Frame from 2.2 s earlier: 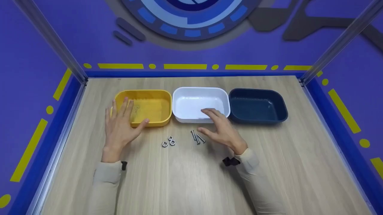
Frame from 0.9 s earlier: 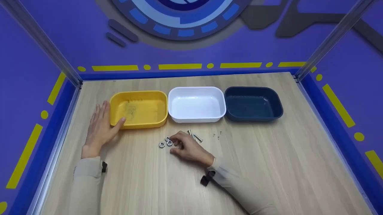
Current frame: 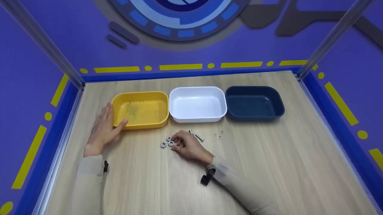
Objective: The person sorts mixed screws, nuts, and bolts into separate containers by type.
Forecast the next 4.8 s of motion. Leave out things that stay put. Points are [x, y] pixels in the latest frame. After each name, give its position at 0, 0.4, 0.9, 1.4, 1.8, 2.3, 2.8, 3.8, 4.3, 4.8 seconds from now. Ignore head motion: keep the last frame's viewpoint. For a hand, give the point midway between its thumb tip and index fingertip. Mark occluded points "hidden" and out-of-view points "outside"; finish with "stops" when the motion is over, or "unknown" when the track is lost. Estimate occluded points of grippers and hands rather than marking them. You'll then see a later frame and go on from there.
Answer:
large silver hex nut: [171, 143] [171, 143] [170, 145] [170, 143] [169, 138] [162, 126] [153, 116] [144, 101] [147, 105] [151, 109]
right hand: [174, 147] [174, 147] [172, 148] [171, 147] [171, 141] [163, 130] [155, 120] [146, 105] stops

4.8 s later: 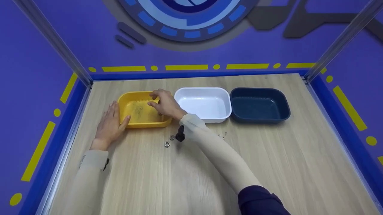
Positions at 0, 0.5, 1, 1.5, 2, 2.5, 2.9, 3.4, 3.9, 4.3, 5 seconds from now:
right hand: [151, 102] [153, 103] [158, 109] [165, 116] [167, 124] [171, 132] [173, 136] [174, 139] [173, 140] stops

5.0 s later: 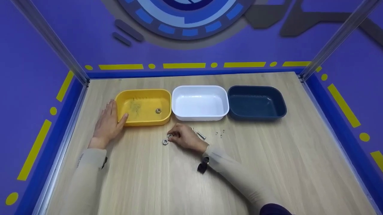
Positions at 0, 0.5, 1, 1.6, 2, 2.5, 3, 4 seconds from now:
small silver hex nut: [170, 136] [167, 134] [159, 125] [149, 114] [145, 107] [143, 98] [144, 95] [142, 104]
right hand: [170, 139] [168, 137] [160, 129] [150, 118] [146, 111] [144, 102] [145, 99] [147, 102]

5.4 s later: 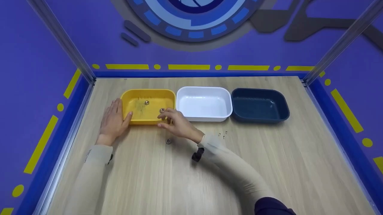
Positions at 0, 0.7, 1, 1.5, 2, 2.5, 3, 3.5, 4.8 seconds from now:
large silver hex nut: [169, 141] [169, 141] [169, 141] [168, 141] [169, 141] [168, 140] [167, 139] [164, 135] [152, 118]
right hand: [160, 124] [166, 136] [168, 138] [169, 143] [168, 145] [168, 144] [166, 144] [164, 139] [152, 122]

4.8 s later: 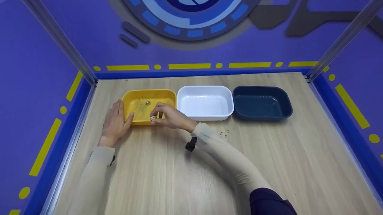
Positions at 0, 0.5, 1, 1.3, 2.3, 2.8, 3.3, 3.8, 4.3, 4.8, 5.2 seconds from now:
large silver hex nut: [153, 118] [151, 113] [149, 107] [148, 104] [150, 99] [146, 107] stops
right hand: [153, 123] [151, 117] [149, 110] [148, 107] [149, 102] [151, 103] [154, 103] [160, 103] [167, 101] [181, 107] [189, 114]

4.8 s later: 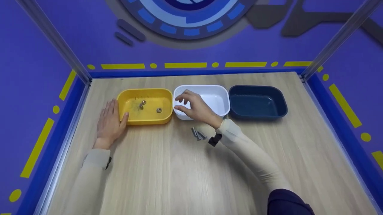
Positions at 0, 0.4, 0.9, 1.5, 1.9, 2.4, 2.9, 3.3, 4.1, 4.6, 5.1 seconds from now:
left hand: [125, 108] [131, 110] [149, 110] [166, 107] unknown
right hand: [177, 106] [186, 113] [196, 120] [203, 127] [205, 133] [205, 138] [204, 140] [204, 140] [205, 138] [204, 138] [203, 133]

